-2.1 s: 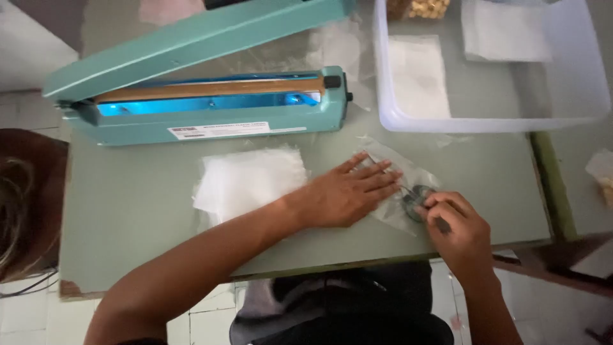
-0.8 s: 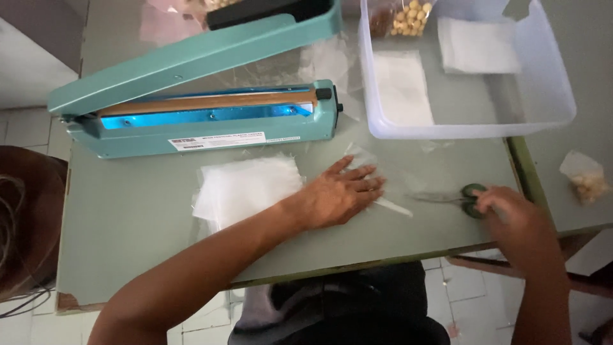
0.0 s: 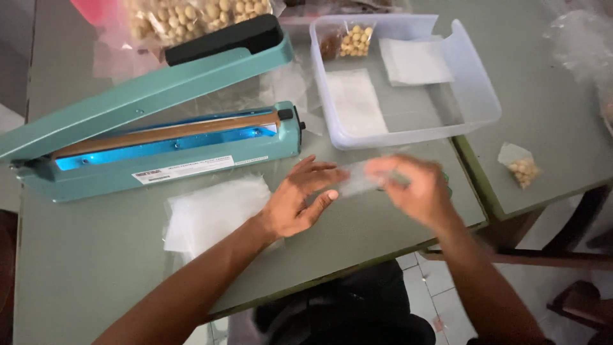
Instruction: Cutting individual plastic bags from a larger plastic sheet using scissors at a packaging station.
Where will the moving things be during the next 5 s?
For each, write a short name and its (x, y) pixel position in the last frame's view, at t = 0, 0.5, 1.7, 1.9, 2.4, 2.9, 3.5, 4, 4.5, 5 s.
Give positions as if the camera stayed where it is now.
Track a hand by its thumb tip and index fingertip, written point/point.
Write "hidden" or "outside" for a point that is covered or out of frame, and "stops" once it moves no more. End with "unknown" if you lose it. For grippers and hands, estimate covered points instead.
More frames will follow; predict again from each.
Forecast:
green-handled scissors: (421, 188) (423, 188) (423, 188) (423, 188) (423, 188) (423, 188) (425, 199) (359, 228) (353, 214) (345, 218)
clear plastic bag: (359, 179) (455, 39) hidden hidden hidden hidden hidden hidden hidden hidden
left hand: (337, 191)/(348, 177) (336, 229)/(349, 221) (341, 271)/(325, 260) (345, 268)/(320, 252) (333, 228)/(324, 209) (331, 215)/(338, 203) (337, 198)/(341, 193) (343, 213)/(348, 203) (338, 226)/(347, 193) (339, 229)/(356, 199)
right hand: (378, 177)/(369, 168) (469, 35)/(479, 23) (266, 224)/(261, 191) (269, 214)/(268, 192) (348, 185)/(348, 180) (388, 193)/(392, 184) (421, 203)/(423, 202) (357, 232)/(359, 228) (362, 223)/(368, 209) (352, 224)/(355, 212)

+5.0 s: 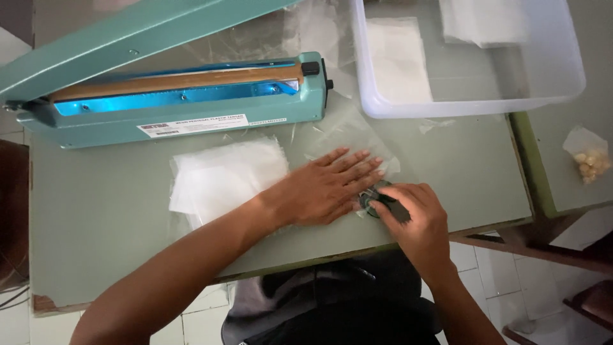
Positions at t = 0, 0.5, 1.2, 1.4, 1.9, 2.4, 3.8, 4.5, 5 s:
green-handled scissors: (367, 195) (363, 195) (375, 175) (376, 175) (375, 189) (381, 190) (381, 179) (387, 182) (383, 173)
clear plastic bag: (356, 158) (356, 157) (364, 153) (367, 154) (370, 167) (376, 170) (374, 165) (374, 167) (368, 162)
left hand: (358, 207)/(382, 175) (362, 210)/(382, 174) (359, 214)/(382, 170) (357, 212)/(380, 169) (357, 189)/(374, 164) (355, 192)/(379, 167) (355, 194)/(381, 176) (356, 196)/(382, 174) (356, 200)/(379, 171)
right hand: (374, 203)/(380, 190) (369, 199)/(379, 196) (381, 188)/(400, 188) (382, 185)/(402, 191) (377, 203)/(399, 208) (382, 198)/(405, 214) (388, 193)/(412, 211) (389, 198)/(411, 216) (391, 193)/(404, 198)

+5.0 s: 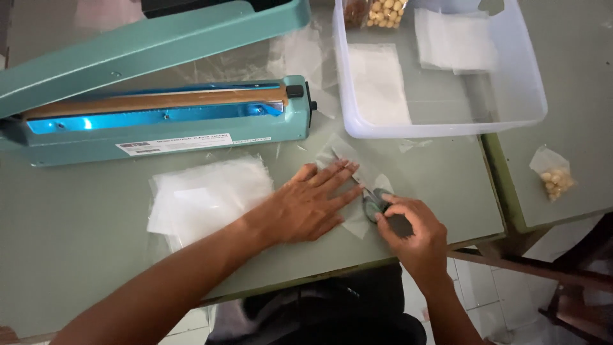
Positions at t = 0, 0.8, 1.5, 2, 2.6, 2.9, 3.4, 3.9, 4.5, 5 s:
green-handled scissors: (367, 192) (366, 182) (422, 194) stops
clear plastic bag: (352, 182) (351, 180) (347, 176) (385, 164) (459, 38) hidden hidden hidden hidden hidden
left hand: (341, 219)/(363, 190) (340, 218)/(365, 191) (338, 188)/(344, 175) (343, 210)/(351, 162) (340, 203)/(347, 171) (341, 205)/(349, 176) (339, 209)/(346, 177) (344, 209)/(351, 180) (340, 210)/(347, 178) (344, 215)/(346, 180)
right hand: (374, 212)/(388, 217) (372, 195)/(387, 201) (451, 202)/(441, 186) (432, 150)/(424, 157) (492, 33)/(495, 19) (584, 56)/(609, 25) (559, 250)/(574, 250) (523, 258)/(548, 259) (432, 222)/(455, 210) (424, 242)/(444, 225)

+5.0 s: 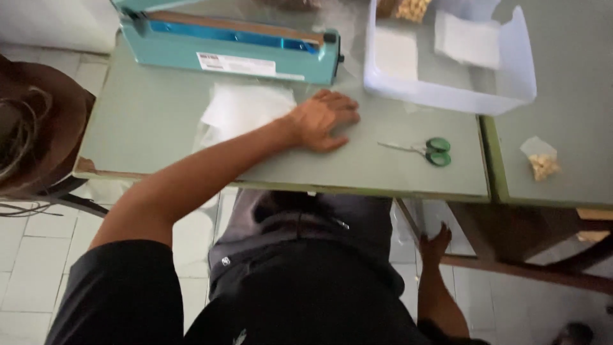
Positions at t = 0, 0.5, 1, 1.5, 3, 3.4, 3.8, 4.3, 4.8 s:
green-handled scissors: (420, 149) (420, 149) (420, 149) (420, 149) (419, 144) (417, 145) (423, 147) (407, 174) (386, 159)
clear plastic bag: hidden hidden hidden hidden (355, 100) (344, 118) (352, 117) (355, 114) (360, 113)
left hand: (349, 143)/(356, 119) (345, 145)/(353, 121) (339, 163)/(325, 147) (271, 122)/(265, 120) (346, 79)/(359, 85) (337, 121)/(337, 106) (344, 140)/(348, 133) (355, 116)/(354, 119) (355, 120)/(361, 116)
right hand: (422, 234)/(443, 220) (388, 243)/(392, 237) (446, 218)/(445, 212) (433, 197)/(428, 194) (413, 143)/(421, 128) (415, 142)/(421, 135) (421, 138)/(428, 139) (399, 173)/(401, 168) (383, 156)/(395, 154)

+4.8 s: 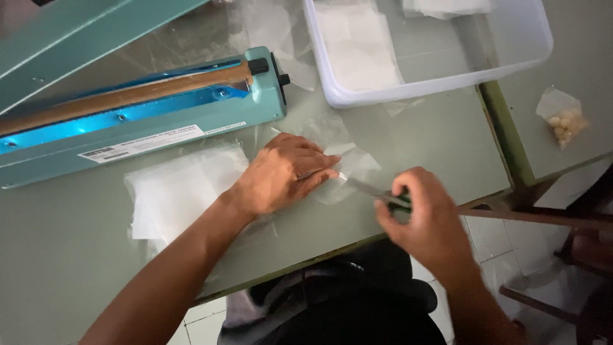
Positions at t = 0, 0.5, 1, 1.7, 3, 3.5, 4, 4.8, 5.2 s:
green-handled scissors: (383, 196) (365, 184) (348, 186) (347, 167) (360, 164) (358, 163) (359, 162) (353, 162) (354, 163)
clear plastic bag: (335, 161) (339, 156) (347, 159) (336, 152) (348, 155) (348, 153) (347, 155) (344, 152) (349, 155)
left hand: (332, 176)/(337, 161) (327, 189)/(336, 171) (334, 192)/(350, 169) (338, 209)/(350, 158) (346, 230)/(362, 172) (346, 227)/(362, 172) (346, 229)/(362, 172) (346, 234)/(354, 163) (346, 230)/(357, 163)
right hand: (381, 204)/(396, 200) (365, 193)/(369, 179) (360, 200)/(360, 186) (360, 177)/(362, 160) (375, 175)/(385, 161) (372, 174)/(382, 160) (371, 173)/(376, 159) (367, 171)/(371, 157) (372, 176)/(377, 158)

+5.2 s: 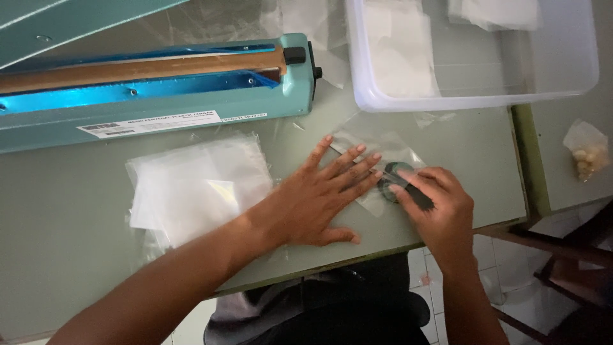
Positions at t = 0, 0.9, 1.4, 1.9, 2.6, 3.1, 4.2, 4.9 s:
green-handled scissors: (380, 174) (392, 177) (462, 162) (463, 161) (475, 169) (475, 169) (443, 248) (460, 250)
clear plastic bag: (375, 165) (373, 157) (370, 166) (348, 163) (361, 181) (363, 183) (370, 154) (369, 151)
left hand: (362, 243)/(383, 175) (361, 243)/(381, 175) (362, 229)/(372, 166) (334, 159)/(314, 126) (358, 163)/(356, 154) (359, 169)/(350, 164) (331, 131)/(311, 128) (349, 151)/(336, 151)
right hand: (394, 189)/(402, 171) (409, 191)/(413, 171) (491, 171)/(487, 152) (489, 170)/(482, 148) (365, 178)/(363, 172) (364, 181)/(361, 173) (442, 259)/(441, 253) (454, 259)/(454, 248)

